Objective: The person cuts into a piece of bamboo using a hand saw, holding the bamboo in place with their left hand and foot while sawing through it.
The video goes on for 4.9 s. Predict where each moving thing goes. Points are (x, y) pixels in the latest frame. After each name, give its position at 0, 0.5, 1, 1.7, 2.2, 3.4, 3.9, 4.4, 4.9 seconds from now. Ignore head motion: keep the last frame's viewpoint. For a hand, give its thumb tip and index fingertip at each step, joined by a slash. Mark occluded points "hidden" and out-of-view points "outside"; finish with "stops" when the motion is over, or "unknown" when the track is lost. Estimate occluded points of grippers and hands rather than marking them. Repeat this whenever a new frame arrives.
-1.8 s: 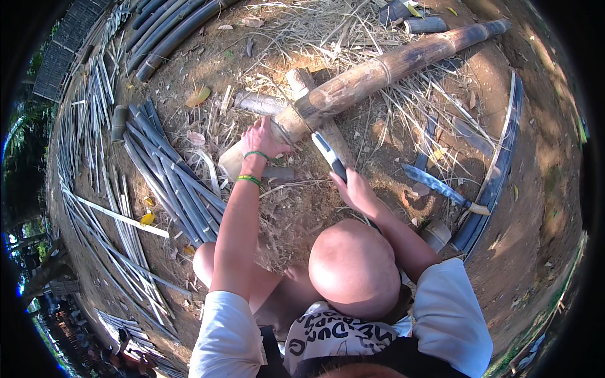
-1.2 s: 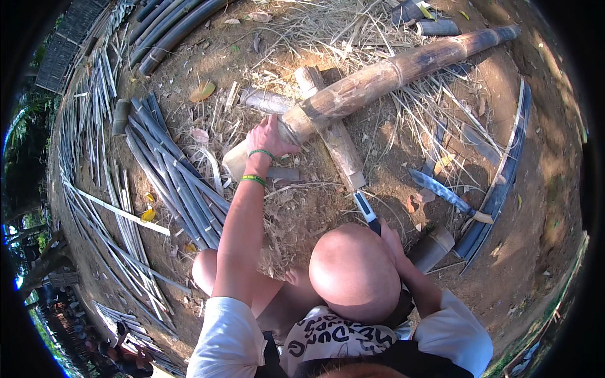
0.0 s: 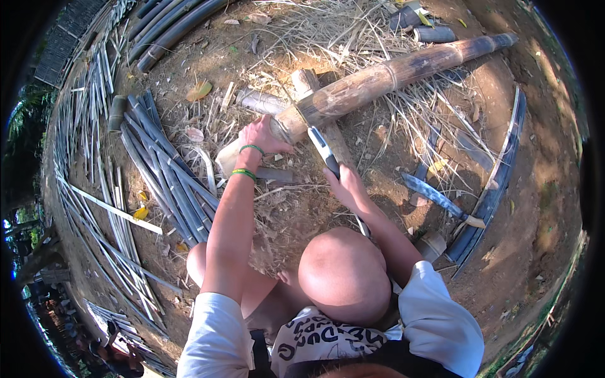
hand saw with white and black handle: (318, 140) (324, 164) (335, 183) (333, 175) (331, 170) (317, 144) (319, 149) (361, 193) (384, 96)
thick tan bamboo pole: (369, 84) (360, 84) (359, 83) (362, 82) (359, 80) (361, 87) (361, 94) (366, 99) (370, 101)
left hand: (288, 152)/(266, 120) (285, 153)/(263, 118) (283, 153)/(262, 119) (283, 148)/(263, 117) (281, 145)/(264, 118) (286, 151)/(266, 120) (289, 156)/(270, 123) (293, 163)/(272, 127) (293, 165)/(275, 130)
right hand: (330, 181)/(338, 181) (338, 199)/(347, 199) (344, 210)/(352, 211) (340, 200)/(348, 198) (335, 194)/(346, 195) (329, 181)/(337, 181) (329, 180)/(342, 183) (364, 223)/(369, 225) (368, 118)/(374, 117)

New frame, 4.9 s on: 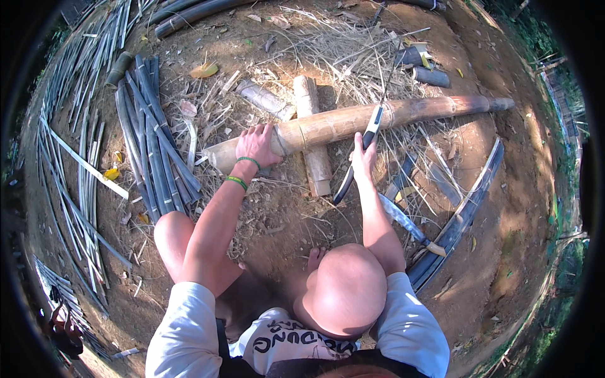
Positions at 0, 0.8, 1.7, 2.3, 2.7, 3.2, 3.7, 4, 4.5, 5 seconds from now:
hand saw with white and black handle: (375, 118) (331, 181) (340, 219) (313, 164) (335, 213) (334, 213) (324, 199) (324, 196) (332, 208) (341, 216)
thick tan bamboo pole: (362, 119) (356, 112) (357, 107) (351, 106) (355, 108) (355, 108) (349, 106) (347, 105) (351, 104) (358, 104)
left hand: (277, 160)/(270, 123) (273, 145)/(268, 116) (279, 143)/(270, 114) (274, 146)/(263, 114) (277, 146)/(268, 115) (278, 146)/(267, 115) (274, 145)/(263, 115) (274, 143)/(263, 114) (275, 140)/(265, 114) (281, 136)/(273, 108)
right hand: (356, 133)/(361, 135) (326, 204)/(333, 200) (333, 232)/(337, 232) (310, 183)/(319, 187) (328, 229)/(339, 223) (327, 229)/(337, 228) (319, 216)/(328, 218) (319, 212)/(329, 215) (328, 219)/(335, 219) (338, 221)/(339, 220)

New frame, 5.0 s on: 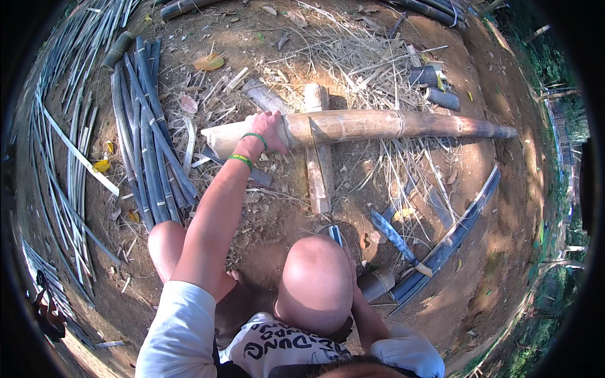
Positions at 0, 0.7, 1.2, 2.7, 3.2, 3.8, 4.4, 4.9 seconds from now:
hand saw with white and black handle: (335, 233) (315, 156) (319, 157) (318, 175) (310, 185) (329, 229) (317, 162) (316, 152)
thick tan bamboo pole: (366, 124) (363, 127) (365, 130) (362, 126) (352, 123) (361, 124) (366, 126) (365, 126)
right hand: (332, 239)/(332, 236) (309, 176)/(316, 185) (314, 182)/(322, 189) (314, 196)/(322, 202) (313, 207)/(322, 210) (321, 237)/(328, 237) (313, 181)/(320, 191) (311, 170)/(318, 182)

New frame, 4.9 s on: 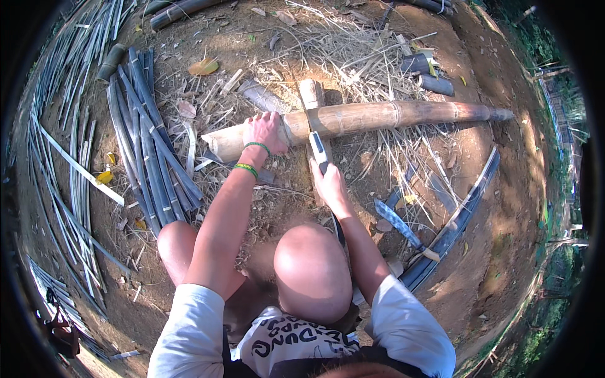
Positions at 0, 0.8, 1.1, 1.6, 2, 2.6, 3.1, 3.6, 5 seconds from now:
hand saw with white and black handle: (317, 145) (332, 217) (308, 133) (347, 175) (349, 205) (339, 201) (337, 213) (331, 183) (328, 190)
left hand: (283, 149)/(274, 117) (273, 144)/(261, 118) (280, 146)/(271, 102) (276, 142)/(273, 102) (284, 162)/(279, 118) (284, 160)/(272, 121) (286, 158)/(273, 121) (289, 159)/(276, 121) (284, 159)/(271, 120)
right hand: (313, 163)/(321, 175) (322, 220)/(329, 222) (305, 150)/(313, 161) (336, 196)/(342, 187) (344, 217)/(352, 204) (334, 207)/(337, 197) (334, 216)/(335, 211) (326, 184)/(329, 190) (322, 190)/(326, 195)

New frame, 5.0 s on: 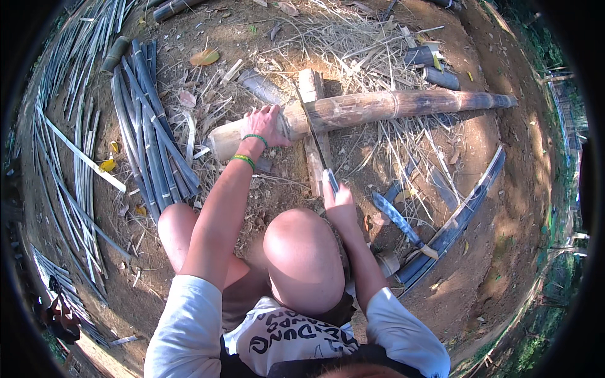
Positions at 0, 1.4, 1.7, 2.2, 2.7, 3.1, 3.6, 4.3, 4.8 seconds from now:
hand saw with white and black handle: (330, 180) (321, 150) (341, 214) (349, 215) (336, 218) (347, 224) (380, 222) (383, 109) (390, 119)
left hand: (287, 147)/(277, 108) (290, 151)/(280, 111) (294, 139)/(283, 101) (287, 137)/(281, 99) (280, 142)/(273, 103) (285, 145)/(279, 110) (285, 149)/(276, 118) (280, 128)/(278, 98) (286, 138)/(281, 110)
right hand: (324, 180)/(328, 185) (318, 154)/(323, 164) (336, 217)/(340, 221) (342, 220)/(346, 222) (326, 226)/(332, 224) (337, 236)/(345, 226) (368, 224)/(367, 225) (371, 105)/(371, 112) (379, 112)/(375, 119)

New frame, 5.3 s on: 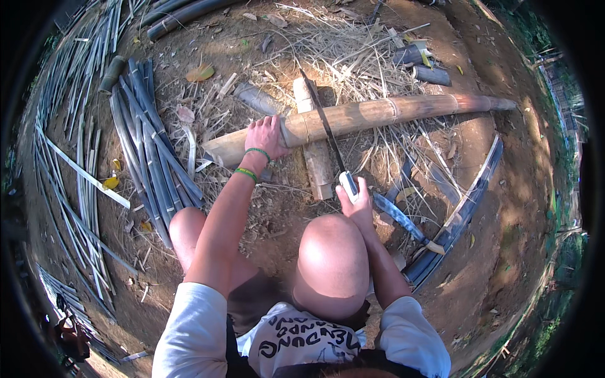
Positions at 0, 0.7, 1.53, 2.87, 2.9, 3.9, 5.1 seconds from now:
hand saw with white and black handle: (348, 183) (325, 188) (339, 209) (324, 159) (326, 152) (337, 209) (325, 181)
right hand: (338, 187)/(353, 176) (318, 188)/(326, 190) (329, 209)/(335, 210) (316, 166)/(323, 172) (318, 157)/(325, 164) (327, 213)/(339, 219) (320, 189)/(329, 197)

